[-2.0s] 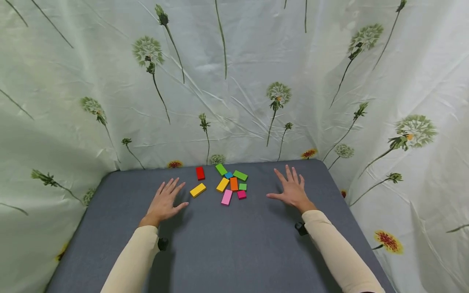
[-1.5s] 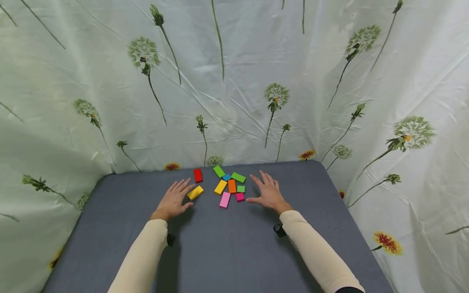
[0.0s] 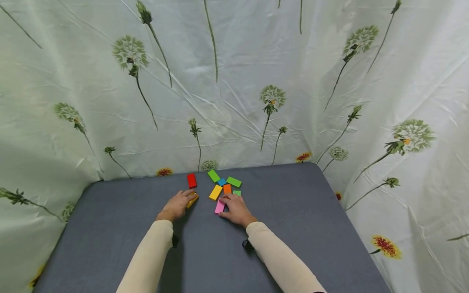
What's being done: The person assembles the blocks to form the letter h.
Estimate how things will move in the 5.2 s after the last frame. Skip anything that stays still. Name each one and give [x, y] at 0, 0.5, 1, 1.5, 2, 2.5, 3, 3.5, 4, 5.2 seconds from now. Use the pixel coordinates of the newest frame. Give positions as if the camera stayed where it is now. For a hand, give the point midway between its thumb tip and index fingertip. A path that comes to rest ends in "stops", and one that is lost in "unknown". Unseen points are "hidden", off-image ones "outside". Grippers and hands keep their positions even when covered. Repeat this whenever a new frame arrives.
yellow rectangular block: [192, 201] [192, 202] [195, 211] [191, 227] [189, 240] [189, 249] stops
light pink rectangular block: [219, 207] [219, 206] [220, 207] [219, 206] [219, 207] [219, 207] [219, 207] [219, 206] [219, 206] [206, 214]
left hand: [188, 203] [191, 205] [195, 214] [191, 229] [189, 242] [188, 253] [189, 252] [189, 251] [186, 253] [185, 252]
right hand: [216, 209] [216, 208] [217, 209] [216, 209] [216, 210] [216, 211] [217, 211] [216, 210] [216, 209] [204, 217]

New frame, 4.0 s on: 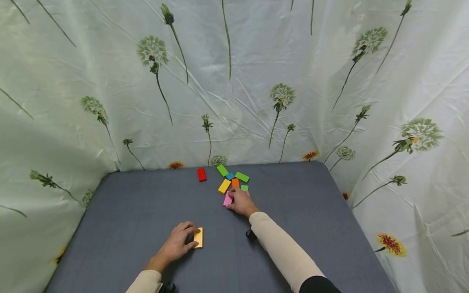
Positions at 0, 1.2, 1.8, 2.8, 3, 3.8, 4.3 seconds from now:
light pink rectangular block: [228, 199] [215, 205] [199, 215] [198, 219] stops
right hand: [224, 202] [213, 208] [197, 219] [195, 219] [195, 219] [195, 220] [211, 202]

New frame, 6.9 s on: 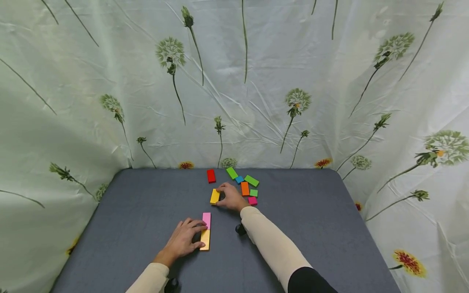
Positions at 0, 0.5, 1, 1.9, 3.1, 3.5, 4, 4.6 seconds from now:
yellow rectangular block: [215, 196] [208, 203] stops
right hand: [213, 199] [205, 206] [204, 206] [204, 205] [230, 190] [240, 189] stops

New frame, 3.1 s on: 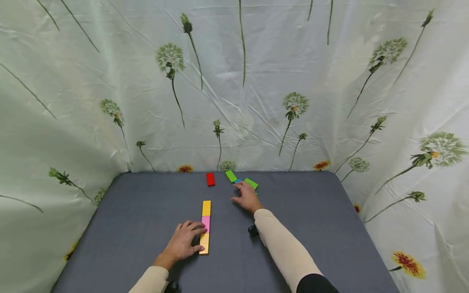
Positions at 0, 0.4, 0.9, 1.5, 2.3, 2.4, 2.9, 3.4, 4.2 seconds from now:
orange rectangular block: hidden [244, 192] [243, 193] [242, 194] [239, 195] [235, 193] [216, 190] [207, 192] [208, 193]
right hand: [229, 193] [239, 192] [240, 195] [240, 196] [236, 195] [233, 194] [213, 192] [204, 194] [205, 195]

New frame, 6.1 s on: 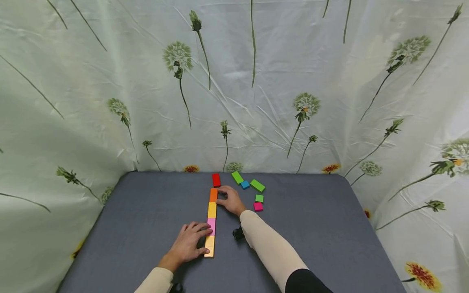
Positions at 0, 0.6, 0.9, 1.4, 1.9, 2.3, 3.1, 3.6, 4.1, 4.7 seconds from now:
red rectangular block: [216, 179] [215, 179] [215, 180] [216, 180] [218, 180] [222, 184] [244, 215] [247, 233] [248, 239] [248, 240]
right hand: [214, 196] [213, 179] [214, 181] [215, 182] [217, 181] [221, 185] [242, 217] [246, 235] [246, 241] [245, 242]

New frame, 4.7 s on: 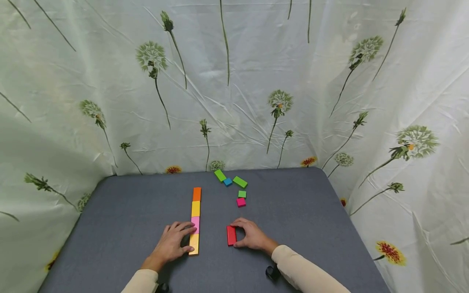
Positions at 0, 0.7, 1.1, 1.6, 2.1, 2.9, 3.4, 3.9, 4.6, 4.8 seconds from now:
green rectangular block: [240, 181] [240, 181] [240, 181] [240, 181] [240, 181] [239, 184] [239, 184] [240, 183] [235, 199] [234, 205]
right hand: [229, 237] [229, 241] [228, 237] [225, 209] [225, 184] [236, 186] [238, 185] [238, 185] [233, 201] [231, 206]

